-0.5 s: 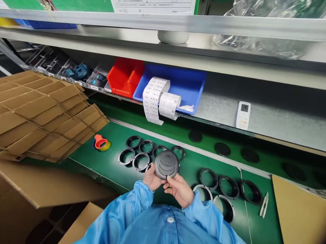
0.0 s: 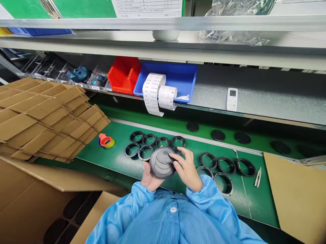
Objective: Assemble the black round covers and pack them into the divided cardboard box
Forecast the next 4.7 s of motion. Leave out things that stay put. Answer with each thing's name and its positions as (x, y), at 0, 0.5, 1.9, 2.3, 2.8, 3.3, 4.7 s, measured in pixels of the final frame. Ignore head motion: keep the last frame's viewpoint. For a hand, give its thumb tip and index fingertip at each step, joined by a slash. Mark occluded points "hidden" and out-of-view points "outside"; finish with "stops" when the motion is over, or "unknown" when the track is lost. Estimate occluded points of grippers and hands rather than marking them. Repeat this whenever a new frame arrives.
black round cover: (162, 163) (169, 173) (174, 155) (176, 162) (179, 165) stops
black round cover: (193, 126) (193, 126) (193, 126) (193, 126) (193, 126) (183, 126) (159, 172)
left hand: (145, 161)/(161, 150) (152, 172)/(167, 158) (151, 172)/(155, 173) (152, 175)/(155, 175) (147, 176)/(149, 175) unknown
right hand: (176, 163)/(171, 155) (180, 169)/(170, 168) (170, 164)/(173, 147) (171, 160)/(176, 148) (184, 136)/(186, 133) (178, 123)/(178, 126) (166, 176)/(161, 166)

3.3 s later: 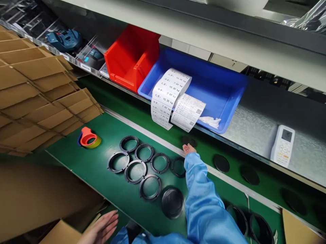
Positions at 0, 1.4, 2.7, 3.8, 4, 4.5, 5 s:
black round cover: (189, 142) (146, 213) (146, 199) (155, 213) stops
black round cover: (221, 163) (221, 163) (221, 163) (157, 171) (141, 197) (154, 213) (150, 212)
right hand: (186, 142)/(185, 145) outside/(152, 226) (134, 206)/(143, 184) (165, 183)/(165, 185) (151, 222)/(145, 224) (168, 225)/(156, 217) outside/(152, 221)

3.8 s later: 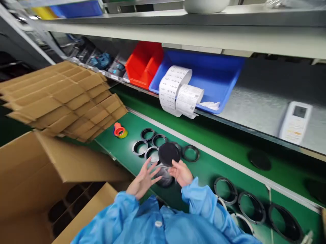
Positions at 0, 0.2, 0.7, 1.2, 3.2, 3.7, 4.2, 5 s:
black round cover: (169, 154) (156, 172) (166, 184) (163, 182) (194, 160) stops
black round cover: (260, 160) (260, 160) (260, 160) (260, 160) hidden hidden (165, 167) (155, 186)
left hand: (149, 167)/(153, 160) (144, 165)/(158, 164) (148, 177)/(167, 169) (149, 175)/(168, 173) unknown
right hand: (173, 157)/(173, 161) (161, 179)/(158, 183) (173, 182)/(165, 179) (159, 206)/(162, 180) unknown

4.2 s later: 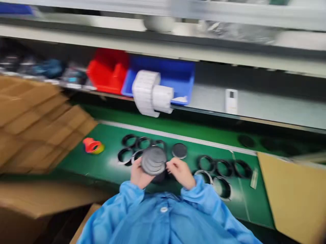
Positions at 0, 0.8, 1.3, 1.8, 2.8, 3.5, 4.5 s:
black round cover: (159, 177) (159, 177) (159, 177) (159, 177) (154, 192) outside outside
black round cover: (154, 161) (148, 181) (144, 176) (153, 150) (157, 155) outside outside
left hand: (146, 155)/(155, 152) (131, 174)/(148, 164) (140, 170)/(151, 166) (117, 191)/(123, 188) (137, 210)/(133, 216) outside outside
right hand: (171, 162)/(169, 162) (166, 165)/(153, 166) (144, 194)/(144, 165) (151, 160)/(153, 143) (158, 159)/(159, 145) (98, 240)/(91, 216) outside

